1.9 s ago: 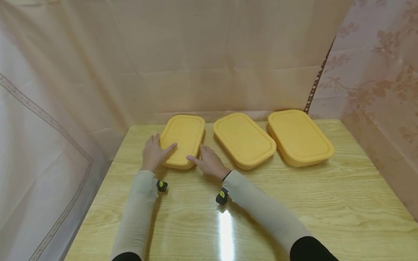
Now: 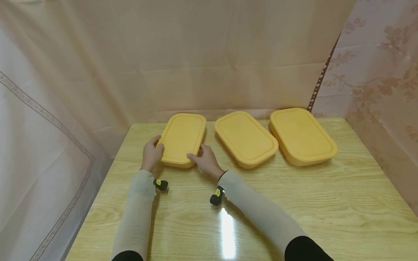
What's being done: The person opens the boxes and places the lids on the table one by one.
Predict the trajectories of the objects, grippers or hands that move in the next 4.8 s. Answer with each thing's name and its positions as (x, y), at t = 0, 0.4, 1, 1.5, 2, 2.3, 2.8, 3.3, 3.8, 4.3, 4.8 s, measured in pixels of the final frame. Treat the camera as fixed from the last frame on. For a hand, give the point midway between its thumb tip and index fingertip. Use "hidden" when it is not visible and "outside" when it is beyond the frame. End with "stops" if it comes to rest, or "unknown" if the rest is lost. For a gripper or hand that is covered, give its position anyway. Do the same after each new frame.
yellow plastic lid: (182, 138) (181, 138) (178, 135) (176, 135) stops
yellow plastic box: (182, 144) (181, 145) (178, 141) (177, 141) stops

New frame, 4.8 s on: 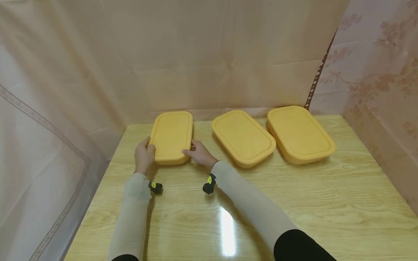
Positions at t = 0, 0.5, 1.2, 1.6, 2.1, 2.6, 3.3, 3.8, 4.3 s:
left hand: (150, 140) (150, 141) (155, 142) (164, 143) (179, 148) (182, 154) (183, 158) stops

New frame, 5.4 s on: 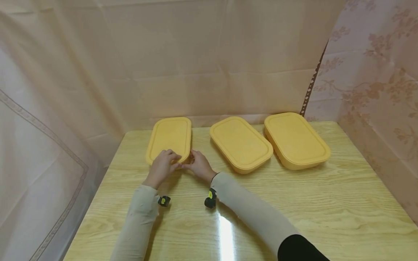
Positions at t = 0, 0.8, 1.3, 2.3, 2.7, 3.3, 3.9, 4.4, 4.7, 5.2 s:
yellow plastic lid: (170, 141) (169, 140) (169, 140) (167, 136) (166, 133) (164, 131) (162, 130) (157, 128) (152, 130) (148, 130)
left hand: (182, 161) (181, 161) (180, 161) (175, 153) (171, 151) (166, 148) (160, 146) (151, 144) (146, 144) (140, 143)

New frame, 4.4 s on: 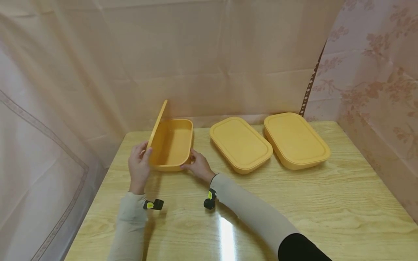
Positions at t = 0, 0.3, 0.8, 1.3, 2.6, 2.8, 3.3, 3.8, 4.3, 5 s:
yellow plastic lid: (157, 129) (152, 131) (147, 131) (144, 131) (139, 136) (139, 137) (139, 139) stops
left hand: (151, 145) (145, 144) (139, 143) (134, 143) (126, 145) (125, 146) (125, 146) (128, 148) (128, 152) (122, 153)

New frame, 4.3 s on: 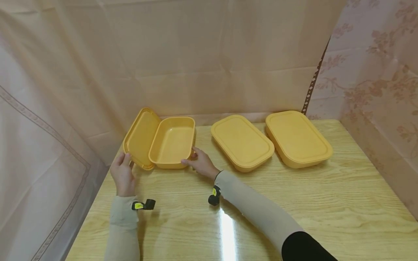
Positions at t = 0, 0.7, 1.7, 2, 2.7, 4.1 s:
yellow plastic lid: (142, 138) (139, 139) (137, 142) (135, 143) (134, 144) (134, 148)
left hand: (129, 150) (124, 151) (119, 154) (117, 156) (116, 158) (116, 168)

